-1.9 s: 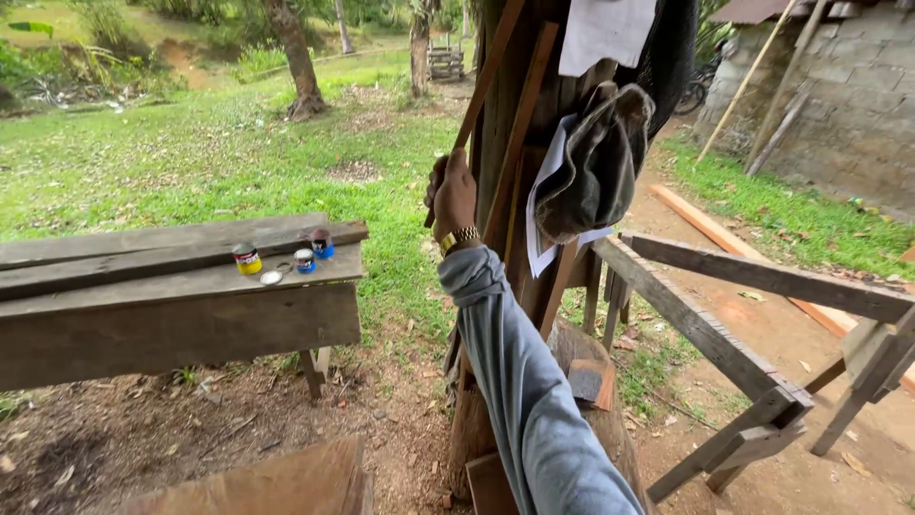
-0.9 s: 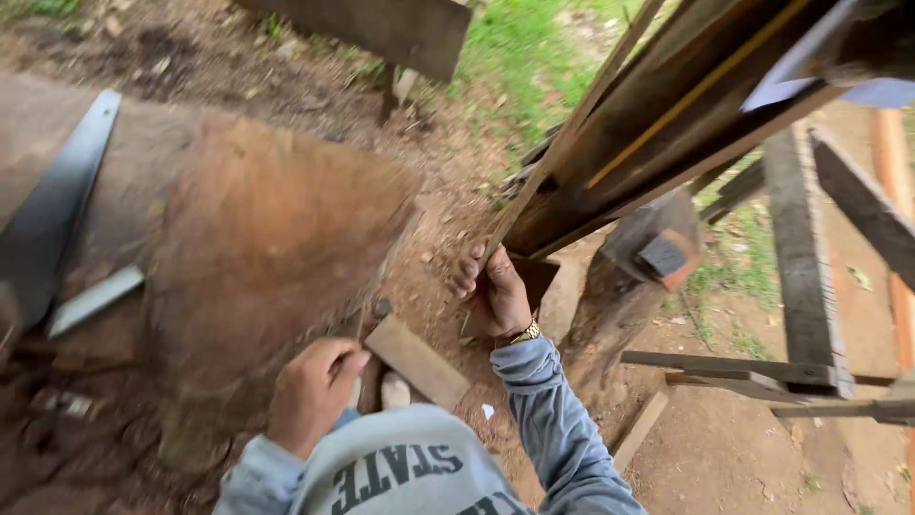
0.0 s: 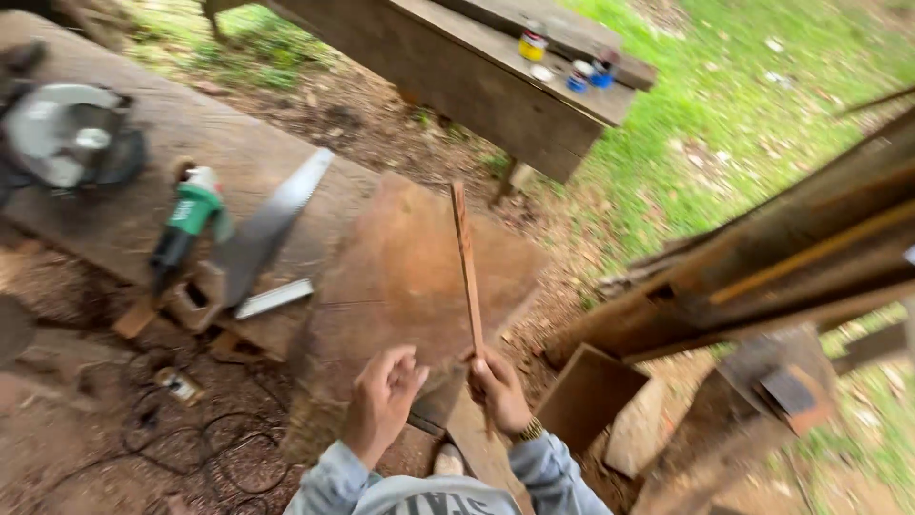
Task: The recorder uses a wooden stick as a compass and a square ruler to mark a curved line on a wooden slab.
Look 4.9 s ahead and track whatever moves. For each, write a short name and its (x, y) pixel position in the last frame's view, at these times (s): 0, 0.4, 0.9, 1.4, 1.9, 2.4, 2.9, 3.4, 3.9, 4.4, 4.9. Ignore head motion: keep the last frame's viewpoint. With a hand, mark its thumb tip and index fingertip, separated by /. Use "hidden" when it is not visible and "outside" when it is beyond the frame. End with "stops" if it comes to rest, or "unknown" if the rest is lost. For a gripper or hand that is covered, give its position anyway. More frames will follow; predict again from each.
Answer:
thin wooden stick: (472, 300) (396, 355) (390, 400) (393, 401) (394, 403) (367, 388) (312, 355) (295, 350) (276, 382) (315, 389) (318, 375)
claw hammer with dark handle: hidden outside outside outside outside outside outside outside outside (92, 255) (208, 308)
left hand: (423, 375)/(411, 355) (363, 329)/(360, 315) (330, 369)/(329, 371) (321, 375)/(296, 349) (306, 380)/(298, 381) (231, 375)/(222, 383) (95, 324)/(94, 333) (18, 298)/(3, 299) unknown
right hand: (479, 364)/(466, 365) (437, 425)/(431, 422) (448, 447)/(446, 442) (462, 439)/(466, 430) (435, 425)/(439, 410) (393, 416)/(398, 407) (307, 403)/(315, 402) (283, 392)/(300, 389) (258, 409)/(275, 409) (301, 422)/(312, 427) (318, 411)/(333, 408)

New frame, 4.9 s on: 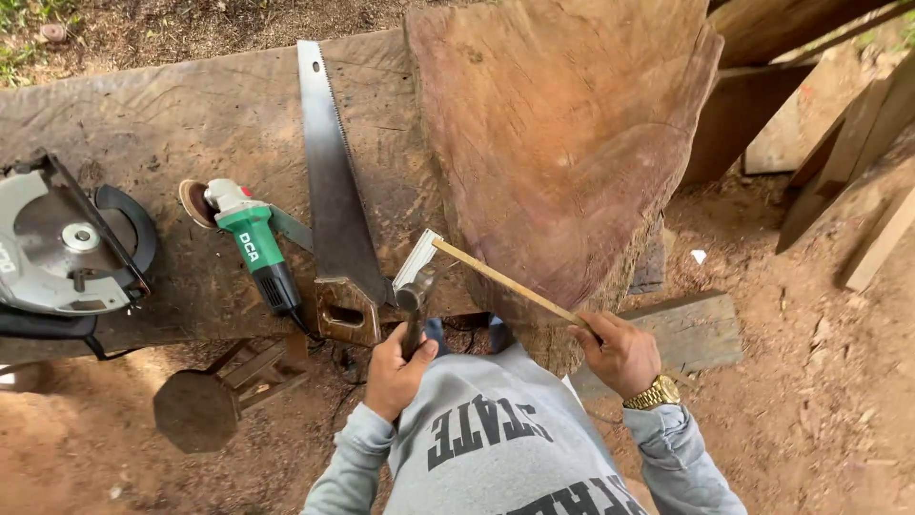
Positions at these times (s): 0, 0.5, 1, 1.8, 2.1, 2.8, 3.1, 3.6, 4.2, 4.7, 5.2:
thin wooden stick: (536, 298) (550, 313) (554, 305) (537, 275) (547, 268) (536, 262) (536, 260) (544, 259) (514, 260) (537, 272) (578, 260)
claw hammer with dark handle: (412, 326) (478, 283) (462, 280) (411, 317) (413, 321) (395, 307) (399, 306) (409, 336) (442, 319) (444, 357) (503, 380)
left hand: (433, 340)/(422, 344) (457, 327)/(442, 331) (438, 320)/(447, 328) (425, 340)/(405, 303) (421, 336)/(405, 296) (417, 317)/(397, 282) (425, 312)/(405, 279) (399, 339)/(385, 305) (374, 288)/(404, 299) (386, 290)/(417, 301) (450, 359)/(453, 338)
right hand: (573, 330)/(580, 317) (580, 333)/(587, 324) (581, 320)/(586, 318) (572, 294)/(579, 298) (571, 274)/(581, 278) (572, 269)/(579, 269) (571, 267)/(579, 269) (574, 276)/(578, 261) (553, 276)/(550, 256) (555, 287)/(561, 270) (595, 268)/(611, 269)

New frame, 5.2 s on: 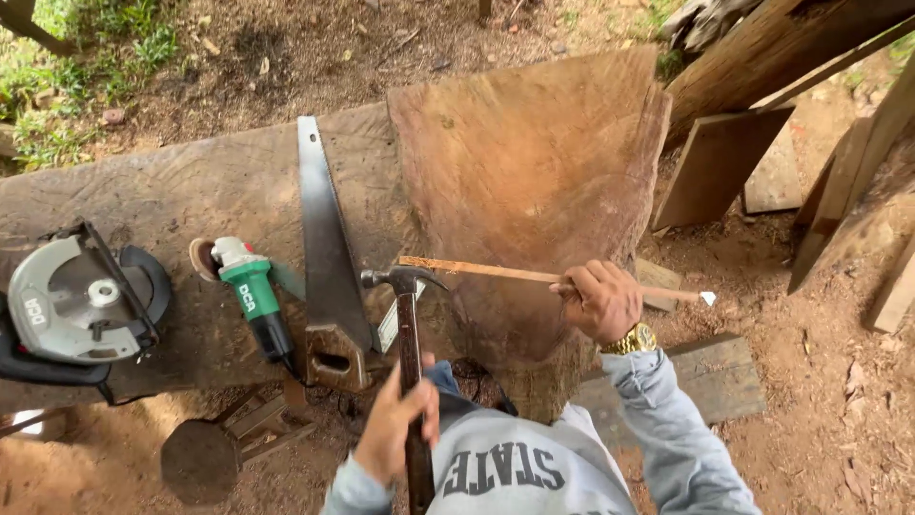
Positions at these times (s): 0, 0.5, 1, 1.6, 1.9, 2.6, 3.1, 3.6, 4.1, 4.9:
thin wooden stick: (546, 278) (562, 260) (629, 230) (493, 216) stops
claw hammer with dark handle: (410, 365) (436, 343) (411, 361) (399, 348) (390, 361) (427, 341) (455, 332) (483, 310) (487, 309) (310, 311)
left hand: (426, 376)/(431, 358) (456, 371)/(445, 374) (423, 405)/(411, 397) (422, 389)/(411, 389) (421, 407)/(409, 403) (447, 372)/(442, 365) (462, 350)/(453, 329) (475, 346)/(476, 311) (479, 345)/(479, 308) (323, 310)/(313, 300)
right hand: (555, 281)/(570, 281) (562, 257)/(584, 267) (622, 231)/(650, 241) (494, 266)/(495, 261) (464, 343)/(448, 331) (511, 282)/(511, 275) (522, 285)/(530, 280) (524, 278)/(532, 279) (524, 280)/(532, 280) (525, 293)/(531, 292)

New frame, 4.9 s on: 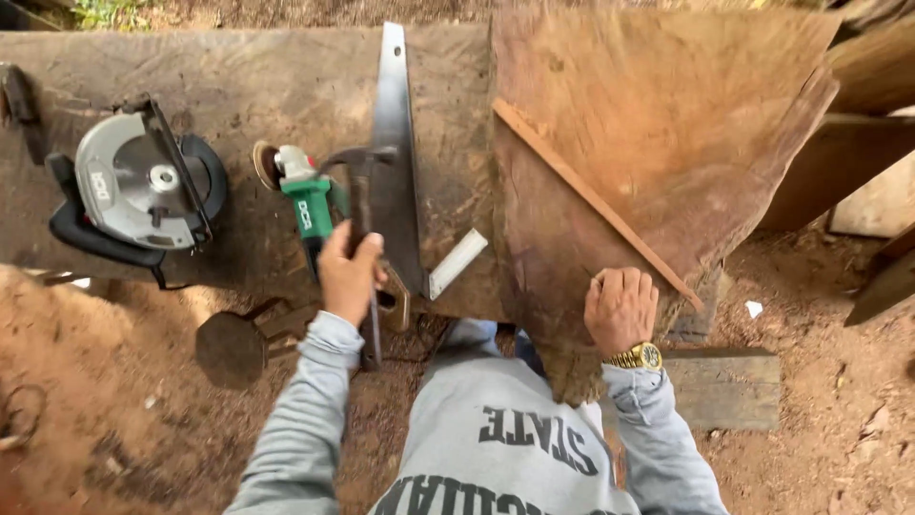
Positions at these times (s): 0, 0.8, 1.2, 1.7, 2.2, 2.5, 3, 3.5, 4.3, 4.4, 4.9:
thin wooden stick: (598, 203) (598, 203) (566, 165) (571, 156) (570, 167) (565, 166) (551, 234) (546, 221) (536, 222) (538, 220) (544, 219)
claw hammer with dark handle: (362, 236) (302, 201) stops
metal try square: (456, 263) (456, 263) (459, 238) (454, 229) (456, 183) (454, 232) (435, 152) (502, 149) stops
hand saw with wooden handle: (396, 172) (396, 172) (396, 172) (361, 133) (360, 140) (386, 151) (360, 169) stops
left hand: (375, 238)/(365, 222) (436, 216)/(417, 201) (460, 254)/(445, 232) (463, 233)/(439, 220) (450, 186)/(428, 182) (443, 213)/(424, 210) (429, 127)/(440, 136) (510, 125)/(512, 140) stops
right hand: (594, 277)/(602, 278) (709, 316)/(707, 307) (672, 265)/(698, 249) (680, 263)/(667, 273) (666, 275)/(678, 263) (664, 275)/(680, 262) (670, 269)/(677, 254) (684, 255)/(690, 239) (679, 251)/(685, 236) (681, 249)/(688, 235) (696, 240)/(698, 240)

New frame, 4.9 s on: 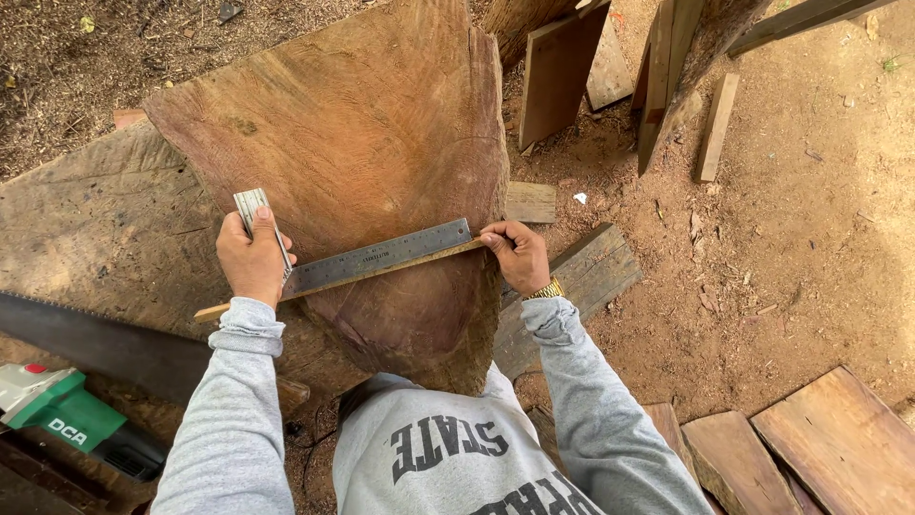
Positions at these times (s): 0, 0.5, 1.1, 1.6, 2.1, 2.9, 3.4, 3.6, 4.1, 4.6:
metal try square: (263, 236) (262, 235) (262, 233) (268, 234) (261, 233) (260, 234) (212, 257) (113, 303) (93, 303) (94, 293)
left hand: (262, 206)/(268, 223) (263, 204)/(268, 220) (277, 204)/(270, 220) (288, 206)/(281, 221) (292, 208)/(282, 220) (297, 208)/(287, 221) (237, 221)/(254, 230) (121, 274)/(147, 267) (89, 295)/(105, 287) (115, 279)/(125, 281)
right hand: (484, 236)/(487, 234) (483, 244)/(485, 238) (504, 251)/(512, 246) (430, 311)/(421, 307) (355, 297)/(354, 293) (352, 290)/(353, 287) stops

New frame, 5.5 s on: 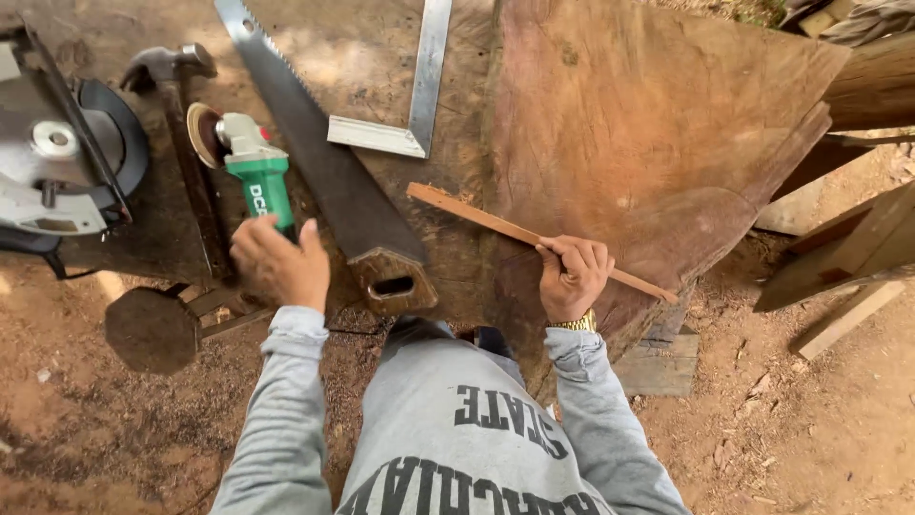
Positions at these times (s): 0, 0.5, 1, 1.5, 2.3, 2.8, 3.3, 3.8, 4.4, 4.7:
thin wooden stick: (540, 242) (558, 239) (542, 230) (537, 229) (507, 237) (577, 244) (645, 248) (657, 257) (658, 255) (651, 254)
claw hammer with dark handle: (189, 160) (214, 138) (181, 214) (473, 307) (440, 282) (513, 261) (604, 292) (661, 315) (664, 325) (652, 313)
left hand: (309, 222)/(270, 214) (242, 201)/(201, 201) (214, 219)/(196, 230) (438, 349)/(427, 336) (418, 337)/(403, 321) (481, 312)/(466, 305) (543, 335)/(533, 308) (588, 348)/(591, 309) (591, 350)/(582, 320) (581, 342)/(568, 313)
right hand: (538, 239)/(543, 238) (560, 233)/(564, 231) (550, 234)/(555, 231) (548, 234)/(553, 231) (594, 246)/(601, 239) (627, 272)/(638, 268) (699, 280)/(694, 290) (709, 287)/(704, 297) (708, 287)/(703, 299) (699, 288)/(693, 297)

